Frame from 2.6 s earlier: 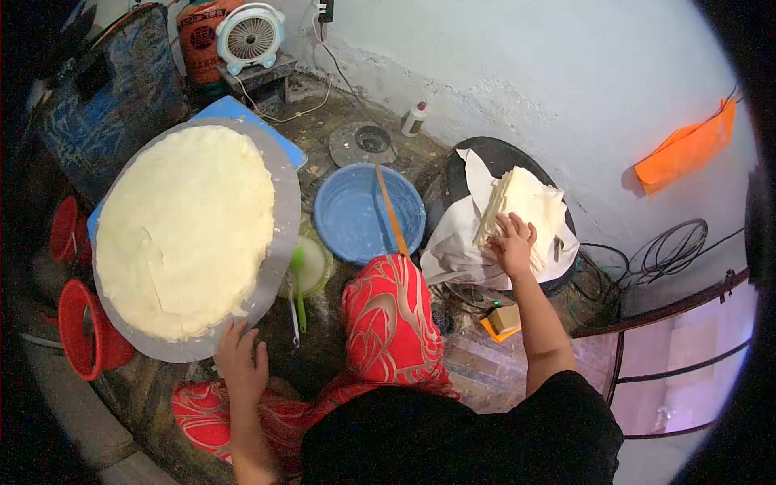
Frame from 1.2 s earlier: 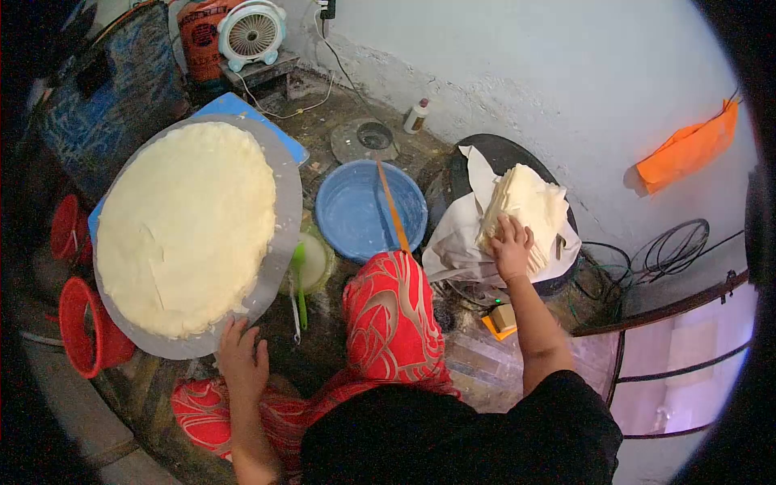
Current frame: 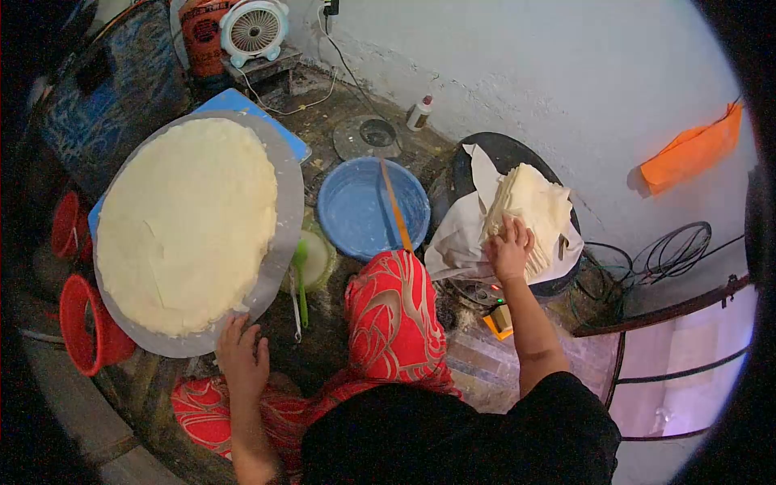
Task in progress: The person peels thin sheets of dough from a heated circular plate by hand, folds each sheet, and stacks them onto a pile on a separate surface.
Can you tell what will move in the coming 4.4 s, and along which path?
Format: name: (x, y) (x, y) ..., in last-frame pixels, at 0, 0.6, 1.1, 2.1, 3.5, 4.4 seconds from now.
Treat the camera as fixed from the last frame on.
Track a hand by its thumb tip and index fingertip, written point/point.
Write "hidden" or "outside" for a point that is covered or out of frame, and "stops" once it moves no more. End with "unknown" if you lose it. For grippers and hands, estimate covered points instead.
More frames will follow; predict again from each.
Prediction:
thin pale dough sheet: (187, 227) (187, 227) (187, 227) (157, 239) (193, 188) (126, 121)
left hand: (263, 342)/(257, 331) (264, 343)/(258, 330) (263, 343)/(257, 331) (138, 324)/(136, 316) (170, 315)/(227, 287) unknown
right hand: (496, 245)/(499, 238) (495, 245)/(496, 242) (502, 241)/(504, 236) (217, 270)/(215, 260) (237, 65)/(228, 68) outside

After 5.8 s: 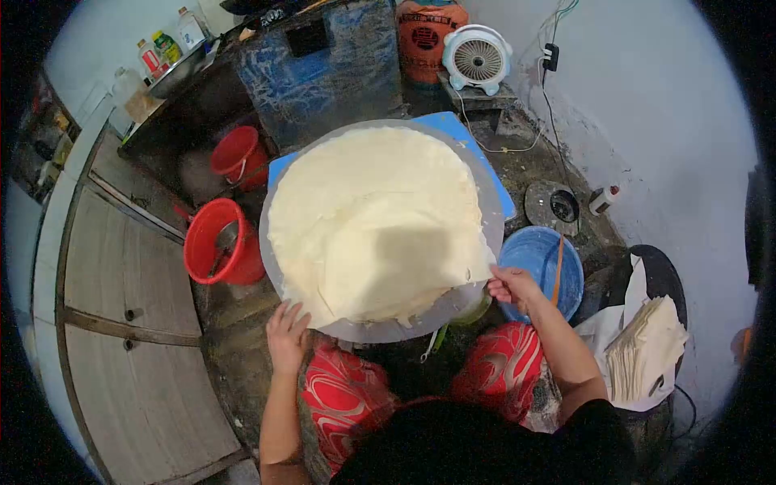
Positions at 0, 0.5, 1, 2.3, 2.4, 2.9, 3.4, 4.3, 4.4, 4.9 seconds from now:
thin pale dough sheet: (390, 257) (403, 292) (388, 211) (370, 262) (369, 261) (364, 267) (358, 267) (409, 255) (409, 255) (432, 264)
left hand: (306, 332)/(312, 317) (242, 301)/(244, 290) (246, 266)/(247, 258) (386, 307)/(383, 291) (391, 309)/(387, 292) (391, 323)/(381, 299) (292, 313)/(292, 318) (406, 289)/(388, 261) (406, 290)/(387, 262) (352, 323)/(348, 309)
right hand: (496, 266)/(495, 280) (567, 202)/(558, 205) (551, 188)/(541, 190) (397, 279)/(394, 264) (394, 288)/(387, 270) (407, 243)/(413, 217) (400, 274)/(397, 246) (429, 256)/(445, 233) (428, 257)/(444, 235) (450, 247)/(454, 224)

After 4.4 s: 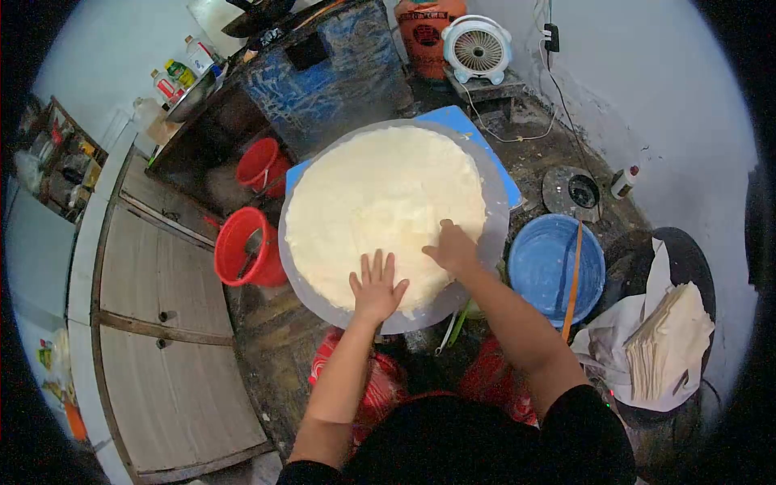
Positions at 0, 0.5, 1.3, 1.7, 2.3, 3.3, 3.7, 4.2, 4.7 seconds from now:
thin pale dough sheet: (409, 249) (425, 252) (679, 333) (685, 341) (686, 341) (689, 340) (681, 337) stops
left hand: (410, 283)/(392, 256) (354, 313)/(350, 301) (349, 304)/(349, 293) (370, 304)/(371, 293) (665, 346)/(673, 338) (654, 358)/(661, 351) (645, 377)/(661, 356) (634, 375)/(654, 359) (625, 373)/(651, 359)
right hand: (429, 249)/(446, 228) (443, 238)/(448, 215) (680, 369)/(685, 360) (664, 360)/(677, 347) (692, 349)/(689, 348) (665, 372)/(667, 365) (695, 348)/(704, 337) (683, 375)/(695, 362) (690, 365)/(693, 365)

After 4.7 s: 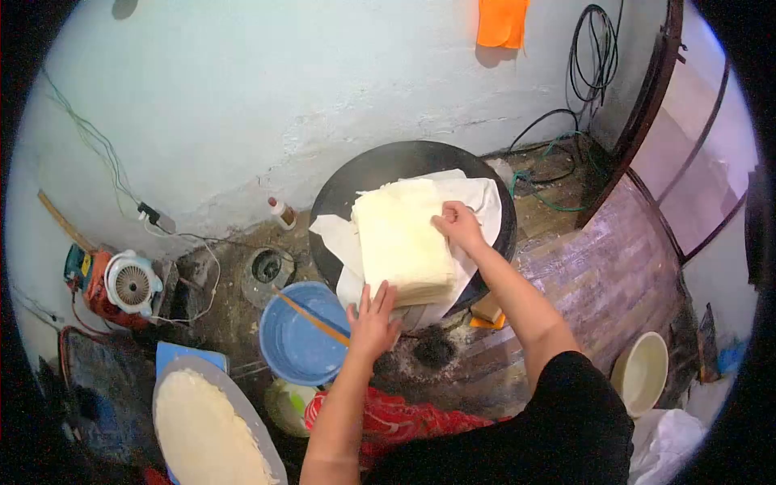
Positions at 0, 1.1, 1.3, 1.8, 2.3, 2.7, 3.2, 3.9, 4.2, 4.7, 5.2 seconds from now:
thin pale dough sheet: (209, 434) (209, 434) (209, 434) (209, 434) (209, 434) (209, 434) (222, 451) (216, 455) (222, 451) (188, 431) (134, 420)
left hand: (399, 322)/(395, 289) (392, 331)/(390, 294) (396, 336)/(390, 302) (241, 464)/(229, 457) outside outside outside outside outside outside/(173, 482) unknown
right hand: (439, 220)/(445, 210) (424, 203)/(436, 197) (430, 200)/(433, 182) (364, 274)/(358, 269) (247, 477)/(243, 474) outside outside outside (234, 460)/(242, 465) (146, 408)/(150, 409) (82, 395)/(84, 392)

